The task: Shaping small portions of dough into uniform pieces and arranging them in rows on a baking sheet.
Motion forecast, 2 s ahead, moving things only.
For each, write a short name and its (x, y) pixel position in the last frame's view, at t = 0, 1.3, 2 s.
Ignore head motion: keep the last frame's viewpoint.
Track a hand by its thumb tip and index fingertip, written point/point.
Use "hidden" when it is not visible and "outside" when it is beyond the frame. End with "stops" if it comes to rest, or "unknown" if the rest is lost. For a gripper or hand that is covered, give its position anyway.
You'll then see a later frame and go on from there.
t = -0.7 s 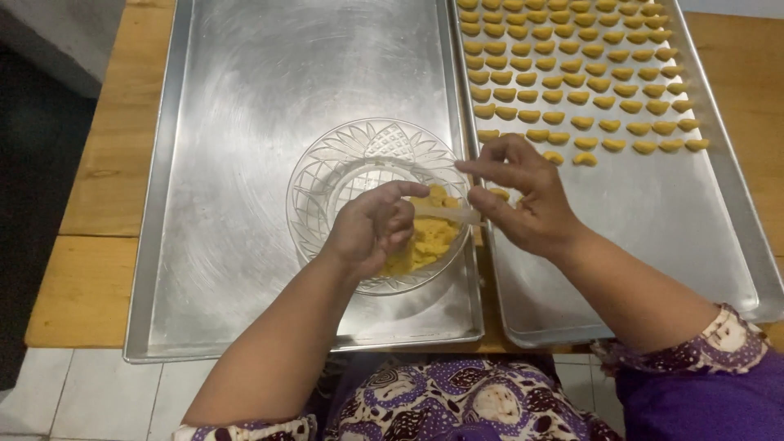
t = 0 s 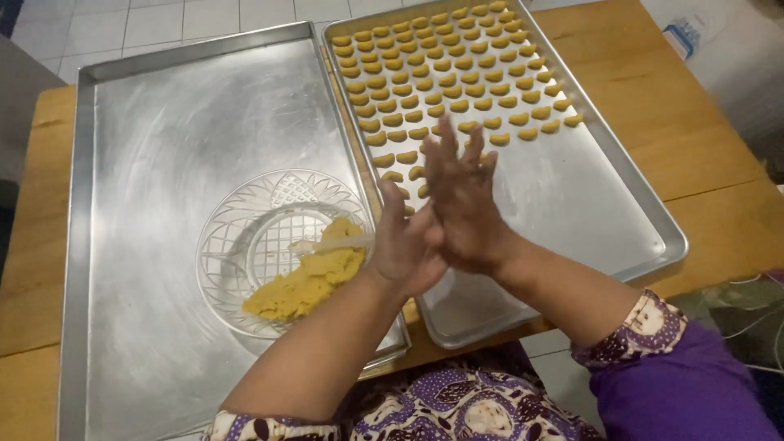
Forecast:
left hand: (374, 173)/(471, 165) (377, 210)/(442, 166) (367, 199)/(452, 178)
right hand: (414, 236)/(418, 149) (404, 244)/(448, 152) (434, 177)/(471, 106)

